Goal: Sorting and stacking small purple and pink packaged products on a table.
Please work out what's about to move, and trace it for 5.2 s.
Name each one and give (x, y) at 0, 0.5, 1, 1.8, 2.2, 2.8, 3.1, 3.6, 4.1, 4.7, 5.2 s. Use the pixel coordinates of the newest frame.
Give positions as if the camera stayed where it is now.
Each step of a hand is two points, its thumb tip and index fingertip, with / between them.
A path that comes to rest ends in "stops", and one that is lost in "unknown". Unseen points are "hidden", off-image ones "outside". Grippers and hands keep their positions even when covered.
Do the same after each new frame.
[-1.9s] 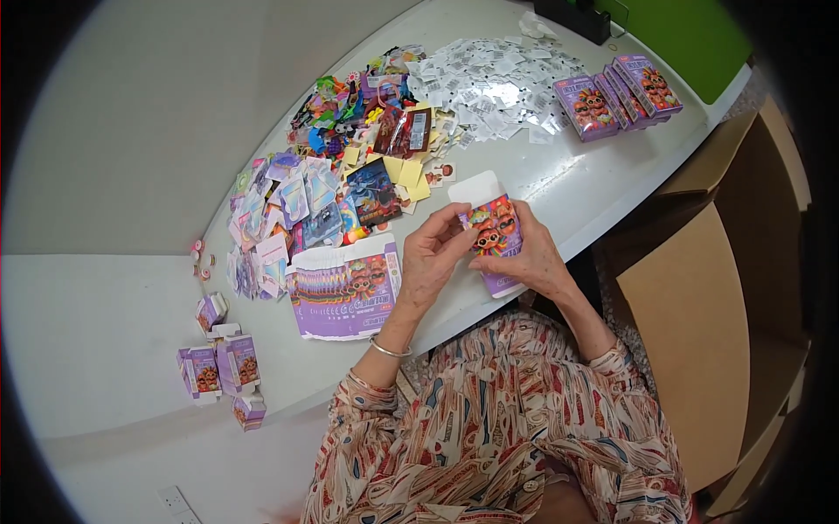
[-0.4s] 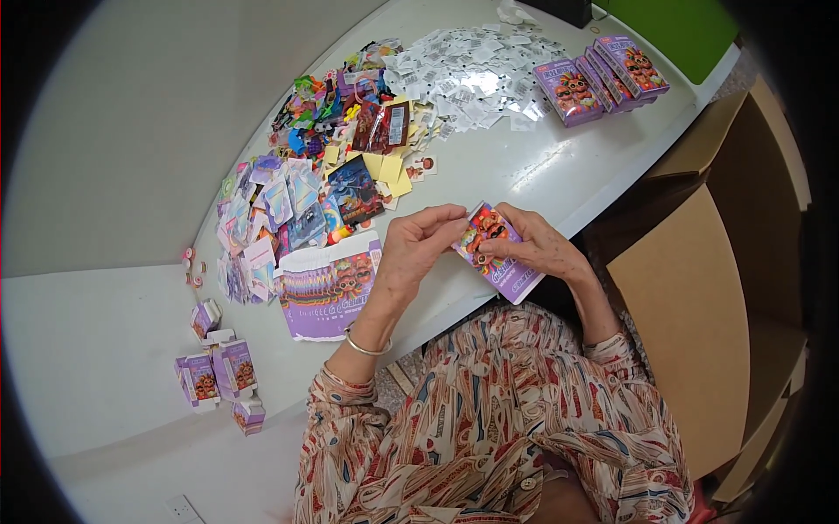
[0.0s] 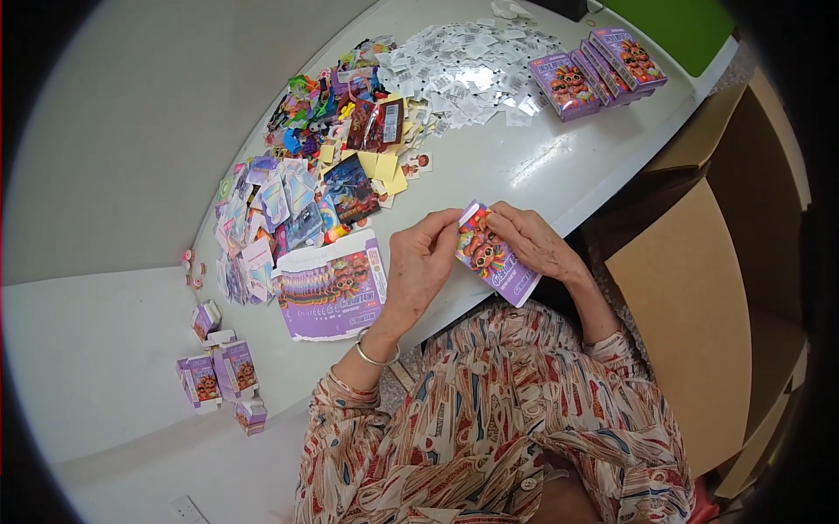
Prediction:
purple printed carton: (497, 254) (497, 259) (492, 253) (523, 175) (524, 183) (513, 182) (521, 179) (514, 176) stops
left hand: (455, 228)/(460, 217) (454, 242)/(463, 224) (448, 235)/(451, 220) (429, 165)/(415, 162) (407, 156)/(404, 151) (462, 128)/(460, 119) (450, 91)/(440, 78) (419, 78)/(417, 83) (439, 102)/(434, 102) (443, 86)/(437, 84) (431, 87)/(424, 84)
right hand: (488, 219)/(487, 228) (488, 223)/(485, 223) (483, 209)/(484, 214) (513, 206)/(550, 149) (517, 211)/(550, 150) (510, 216)/(540, 156) (510, 211)/(545, 157) (505, 210)/(541, 157) stops

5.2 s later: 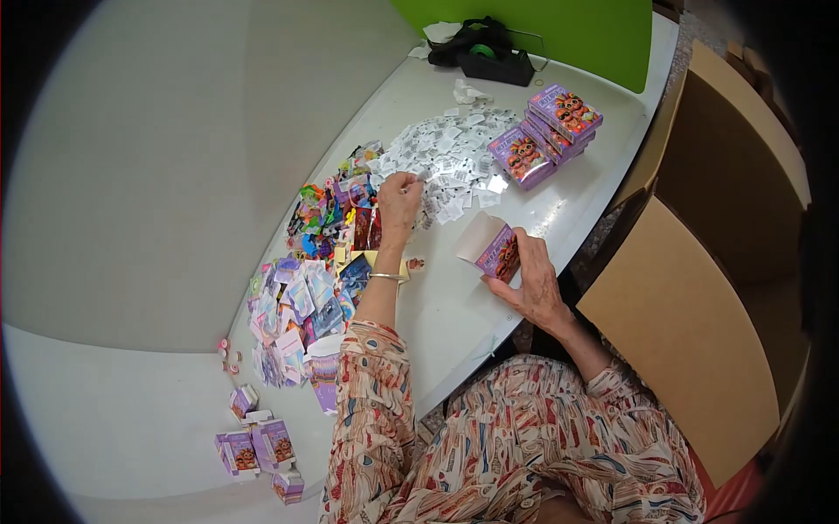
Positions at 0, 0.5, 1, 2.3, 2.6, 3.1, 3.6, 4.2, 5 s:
purple printed carton: (494, 250) (495, 249) (496, 249) (471, 252) (473, 245) (478, 240) (487, 242) (470, 265) (463, 269)
dark red foil packet: (370, 228) (370, 228) (370, 228) (370, 228) (370, 228) (377, 215) (416, 257) stops
purple translucent card: hidden hidden hidden hidden hidden hidden hidden (297, 292) (315, 270)
small white sachet: (422, 176) (432, 177) (444, 180) (442, 223) hidden hidden hidden hidden hidden
left hand: (418, 182)/(413, 180) (435, 183)/(434, 179) (443, 179)/(441, 174) (432, 247)/(440, 230) (397, 234)/(394, 224) (358, 226)/(357, 223) (391, 255)/(389, 247) (311, 304)/(305, 305) (296, 282)/(295, 275)
right hand: (492, 279)/(516, 227) (492, 280)/(517, 226) (494, 278)/(519, 225) (473, 279)/(491, 227) (475, 275)/(494, 224) (475, 273)/(496, 223) (479, 274)/(499, 225) (474, 293)/(485, 241) (469, 298)/(480, 245)

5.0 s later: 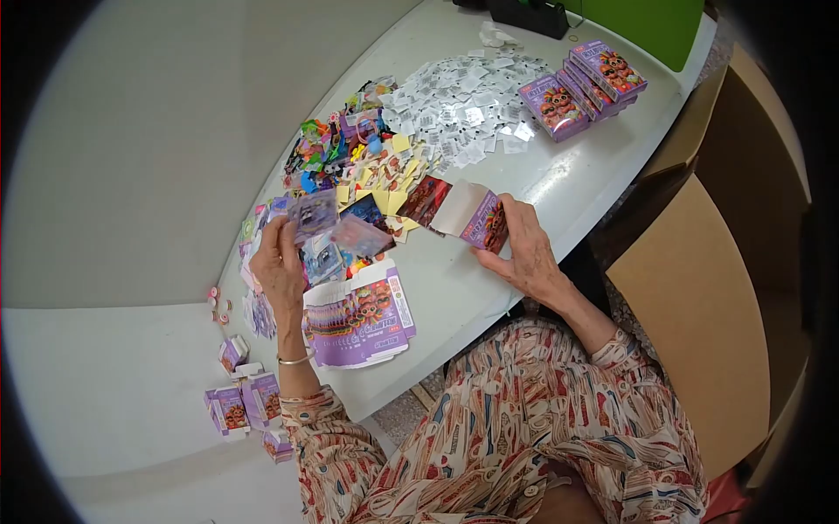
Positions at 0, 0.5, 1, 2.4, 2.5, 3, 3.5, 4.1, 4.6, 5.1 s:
purple printed carton: (478, 220) (479, 220) (478, 218) (497, 205) (492, 207) (499, 217) (490, 212) (487, 219) (492, 216) (482, 205)
dark red foil packet: (426, 200) (426, 200) (426, 200) (424, 189) (398, 173) (464, 205) (463, 190) (468, 202) (474, 203) (461, 201)
pink translucent card: (361, 236) (412, 254) stops
purple translucent card: (312, 214) (393, 188) (352, 185) (445, 251) stops
purple picture card: hidden (394, 188) (379, 214) hidden hidden hidden hidden hidden hidden hidden
left hand: (292, 227)/(290, 219) (359, 191)/(359, 185) (330, 187)/(328, 179) (402, 190)/(397, 186) (391, 182)/(391, 180) (438, 194)/(439, 173) (444, 209)/(443, 185) (455, 197)/(458, 181) (459, 204)/(459, 192) (372, 148)/(369, 147)
right hand: (482, 252)/(499, 195) (482, 252)/(499, 196) (482, 249)/(502, 196) (485, 241)/(517, 186) (486, 240)/(516, 185) (493, 245)/(518, 191) (491, 245)/(517, 193) (491, 248)/(512, 195) (493, 245)/(514, 191) (480, 236)/(504, 181)

